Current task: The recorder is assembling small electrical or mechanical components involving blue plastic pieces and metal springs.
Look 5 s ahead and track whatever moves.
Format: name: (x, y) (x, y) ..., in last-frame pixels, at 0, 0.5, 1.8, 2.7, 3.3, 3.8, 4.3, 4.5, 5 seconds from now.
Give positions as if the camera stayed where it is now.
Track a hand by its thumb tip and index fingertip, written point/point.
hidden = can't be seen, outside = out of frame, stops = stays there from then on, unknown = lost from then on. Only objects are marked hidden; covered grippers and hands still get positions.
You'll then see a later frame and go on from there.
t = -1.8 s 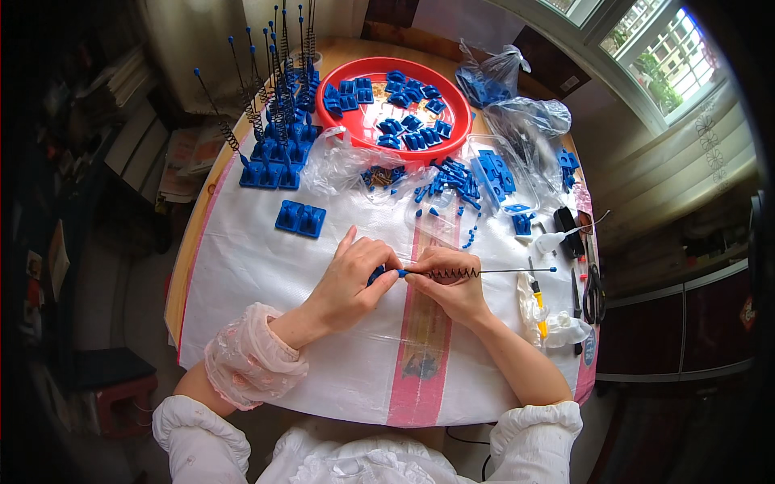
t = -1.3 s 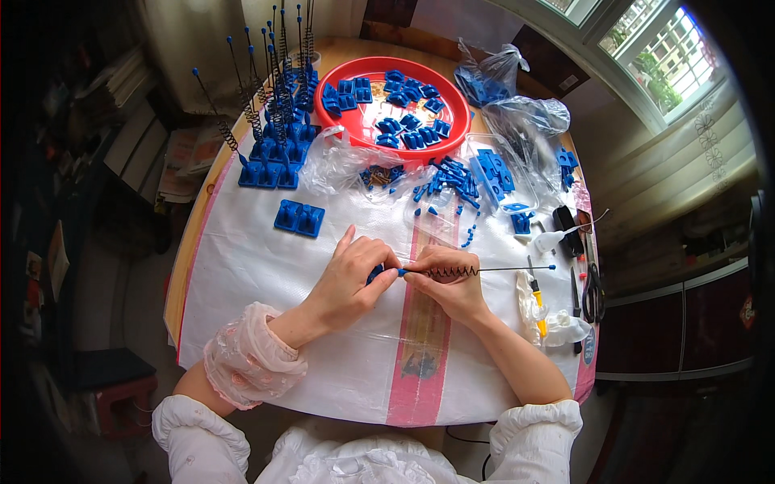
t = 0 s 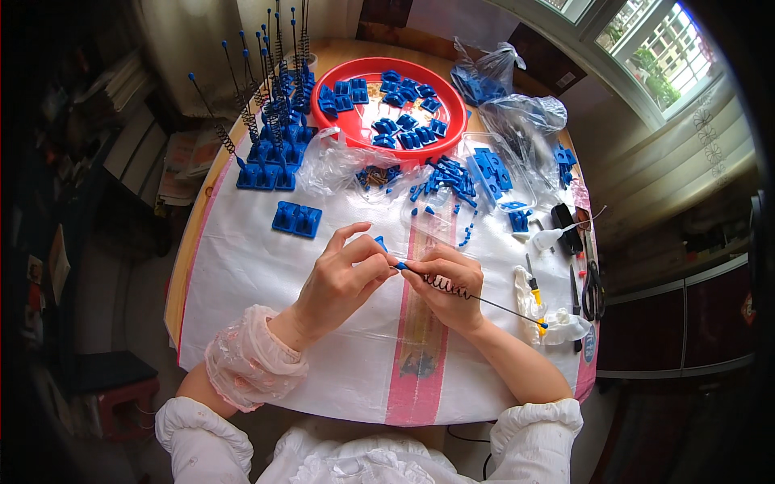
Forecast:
black spring antenna with blue plastic base: (437, 282) (437, 283) (424, 299) (425, 301) (419, 304) stops
left hand: (393, 272)/(386, 271) (394, 274)/(384, 276) (389, 269)/(384, 270) (386, 265)/(373, 276) (388, 269)/(372, 280) (387, 269)/(366, 281) (386, 267)/(386, 271) (385, 268)/(388, 269) (387, 270)/(369, 282)

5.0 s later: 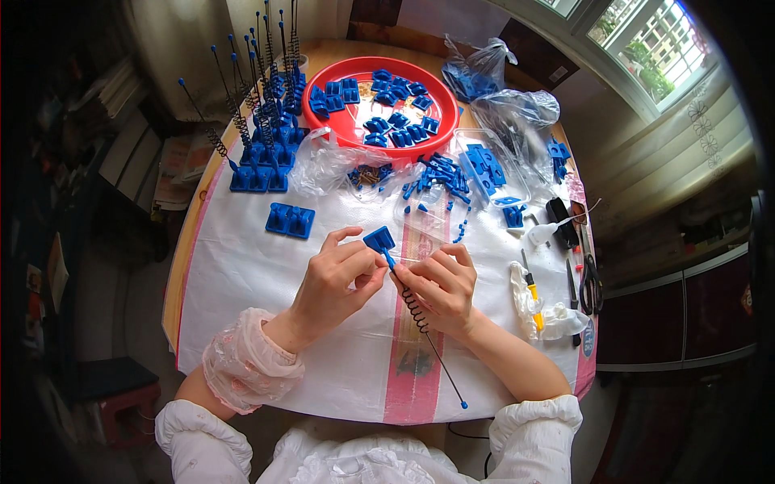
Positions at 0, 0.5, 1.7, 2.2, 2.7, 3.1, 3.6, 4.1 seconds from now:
black spring antenna with blue plastic base: (412, 302) (415, 301) (445, 261) (440, 267) stops
left hand: (381, 269)/(363, 282) (382, 268)/(369, 276) (390, 273)/(396, 250) (392, 271)/(393, 260) stops

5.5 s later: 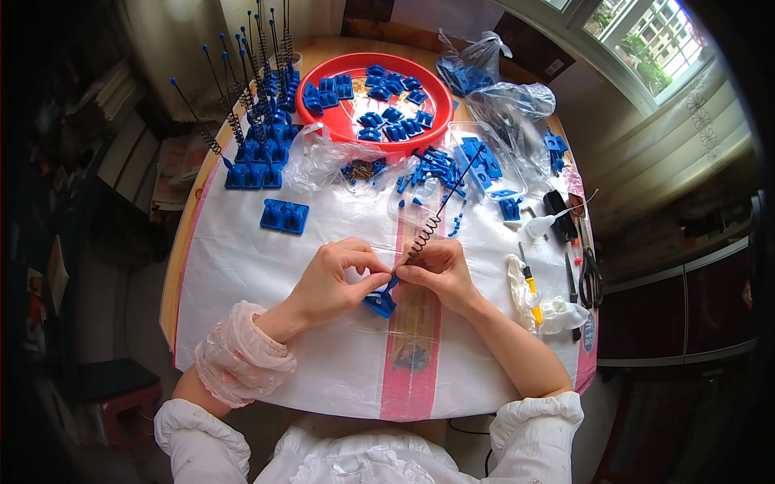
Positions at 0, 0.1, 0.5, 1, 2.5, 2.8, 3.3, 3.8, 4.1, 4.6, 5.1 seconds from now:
black spring antenna with blue plastic base: (419, 244) (419, 244) (419, 243) (421, 240) (418, 238) (417, 238) (419, 240) (434, 240) (435, 240) (436, 246) (436, 247)
left hand: (387, 280)/(387, 276) (387, 279)/(386, 275) (387, 279)/(388, 275) (388, 277)/(387, 274) (384, 277)/(383, 272) (382, 276)/(382, 273) (376, 275)/(380, 276) (379, 262)/(383, 255) (388, 271)/(390, 262) (387, 271)/(385, 265) (387, 271)/(383, 267)
right hand: (399, 273)/(397, 271) (399, 273)/(397, 271) (399, 272)/(397, 268) (401, 270)/(399, 268) (398, 266)/(398, 267) (398, 267)/(397, 267) (398, 268)/(397, 268) (404, 258)/(399, 251) stops

